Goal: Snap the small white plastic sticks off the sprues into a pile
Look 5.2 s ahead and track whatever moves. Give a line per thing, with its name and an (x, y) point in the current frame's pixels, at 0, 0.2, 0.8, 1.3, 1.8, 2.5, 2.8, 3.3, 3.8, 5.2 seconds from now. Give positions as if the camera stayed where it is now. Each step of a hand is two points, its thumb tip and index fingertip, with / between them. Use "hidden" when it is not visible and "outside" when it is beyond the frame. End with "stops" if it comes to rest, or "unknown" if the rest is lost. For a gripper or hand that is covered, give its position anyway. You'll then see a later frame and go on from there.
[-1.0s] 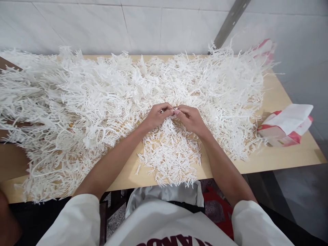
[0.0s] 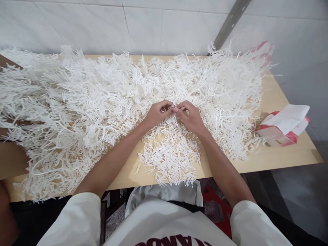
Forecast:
small white plastic sprue: (171, 108) (171, 109) (170, 107) (172, 108) (172, 109) (171, 113) (166, 106) (169, 108) (164, 102) (171, 110)
bunch of small white plastic sticks: hidden hidden (183, 117) hidden hidden hidden (187, 114) (182, 116) (181, 120) (188, 111)
left hand: (176, 110)/(173, 109) (176, 111)/(173, 111) (171, 107)/(170, 107) (178, 110)/(173, 111) (175, 112)/(173, 112) (173, 115)/(170, 115) (171, 107)/(169, 108) (173, 109)/(170, 110) (169, 100)/(165, 102) (176, 112)/(174, 114)
right hand: (174, 110)/(176, 111) (174, 111)/(177, 117) (175, 111)/(178, 117) (176, 109)/(177, 109) (176, 112)/(175, 116) (177, 115)/(180, 121) (179, 109)/(181, 116) (174, 112)/(175, 115) (170, 119)/(169, 119) (175, 108)/(178, 107)

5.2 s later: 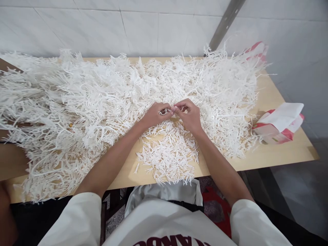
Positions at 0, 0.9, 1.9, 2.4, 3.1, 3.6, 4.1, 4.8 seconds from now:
small white plastic sprue: (168, 110) (160, 104) (163, 108) (167, 110) (161, 106) (165, 109) (160, 105) (166, 109)
bunch of small white plastic sticks: (185, 111) (174, 124) (172, 124) (175, 120) (179, 116) (179, 117) (179, 119) (179, 114)
left hand: (173, 112)/(171, 114) (166, 101)/(160, 112) (167, 106)/(165, 111) (171, 111)/(171, 113) (164, 106)/(162, 111) (169, 109)/(168, 111) (164, 104)/(162, 107) (170, 109)/(169, 112)
right hand: (172, 108)/(175, 107) (164, 120)/(163, 119) (163, 121)/(166, 123) (171, 110)/(171, 111) (171, 114)/(177, 120) (172, 111)/(169, 109) (172, 115)/(171, 116) (172, 112)/(174, 117)

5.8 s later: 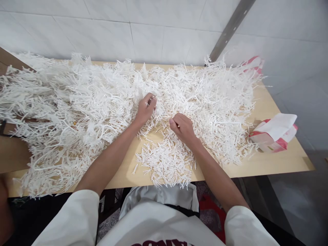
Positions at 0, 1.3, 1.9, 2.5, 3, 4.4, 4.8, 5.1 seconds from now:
small white plastic sprue: hidden (170, 112) (168, 113) (165, 105) (165, 112) (166, 111) (166, 115) (160, 108)
bunch of small white plastic sticks: (178, 126) (183, 113) (180, 121) (180, 116) (180, 120) hidden hidden (175, 121)
left hand: (161, 100)/(160, 105) (170, 112)/(167, 117) (170, 110)/(163, 117) (171, 114)/(174, 105) (170, 115)/(170, 113) (169, 113)/(169, 112) (167, 115)/(167, 114) (165, 107)/(165, 107)
right hand: (170, 119)/(171, 126) (174, 111)/(175, 113) (168, 117)/(176, 122) (172, 113)/(174, 115) (172, 115)/(171, 116) (171, 114)/(170, 114) (173, 117)/(173, 121) (171, 116)/(169, 119)

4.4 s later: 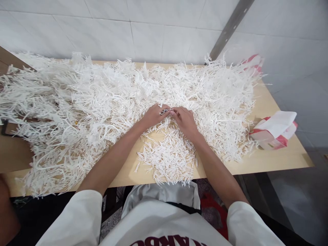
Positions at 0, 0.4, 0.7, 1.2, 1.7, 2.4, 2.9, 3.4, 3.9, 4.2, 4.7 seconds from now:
small white plastic sprue: (167, 110) (167, 113) (161, 107) (165, 110) (163, 106) (167, 110) (159, 103) (168, 108) (168, 111) stops
bunch of small white plastic sticks: hidden hidden (176, 119) (179, 118) (183, 117) (177, 121) (180, 124) (180, 114) (179, 117) stops
left hand: (170, 112)/(169, 111) (168, 114)/(167, 113) (166, 106)/(165, 106) (169, 111)/(169, 111) (168, 104)/(167, 105) (171, 109)/(169, 111) (167, 103)/(166, 105) (168, 104)/(168, 104) (173, 110)/(172, 112) stops
right hand: (172, 112)/(171, 113) (174, 115)/(174, 120) (172, 115)/(170, 118) (171, 114)/(171, 116) (174, 113)/(174, 115) (169, 116)/(171, 121) (170, 121)/(173, 126) (172, 111)/(173, 106) (172, 114)/(173, 117) (173, 115)/(173, 119) (174, 116)/(175, 119)

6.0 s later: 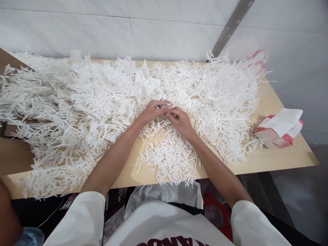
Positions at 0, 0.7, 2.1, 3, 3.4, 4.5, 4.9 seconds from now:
left hand: (173, 106)/(171, 109) (172, 105)/(170, 103) (171, 99)/(168, 101) (155, 87)/(167, 98) (157, 89)/(162, 98) (167, 88)/(169, 96) (180, 106)/(170, 103)
right hand: (166, 114)/(166, 116) (179, 108)/(176, 106) (179, 108)/(184, 98) (179, 109)/(180, 106) (192, 105)/(186, 98) (180, 108)/(180, 104) (182, 107)/(183, 106)

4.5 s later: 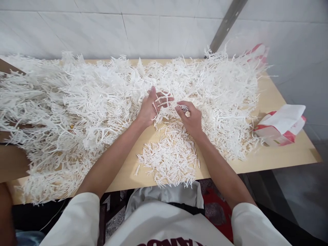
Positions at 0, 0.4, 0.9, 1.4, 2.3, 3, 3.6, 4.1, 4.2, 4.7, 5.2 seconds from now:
branched white plastic sprue: (163, 104) (168, 103) (171, 105) (179, 110) (171, 111) (163, 111) (165, 108) (174, 110) (175, 109) (168, 108) (175, 112)
left hand: (162, 88)/(166, 96) (177, 106)/(167, 102) (179, 112)/(168, 107) (177, 114)/(172, 116) (176, 110)/(171, 114) (170, 107)/(165, 112) (174, 108)/(172, 109) (177, 113)/(175, 111) (176, 112)/(173, 110) (175, 111)/(172, 112) (178, 114)/(173, 117)
right hand: (177, 108)/(177, 104) (179, 107)/(181, 106) (176, 108)/(176, 111) (178, 107)/(177, 109) (175, 108)/(176, 114) (183, 107)/(184, 114) (173, 112)/(175, 115) (176, 111)/(176, 112) (175, 111)/(176, 112) (176, 109)/(176, 110) (175, 110)/(177, 115)

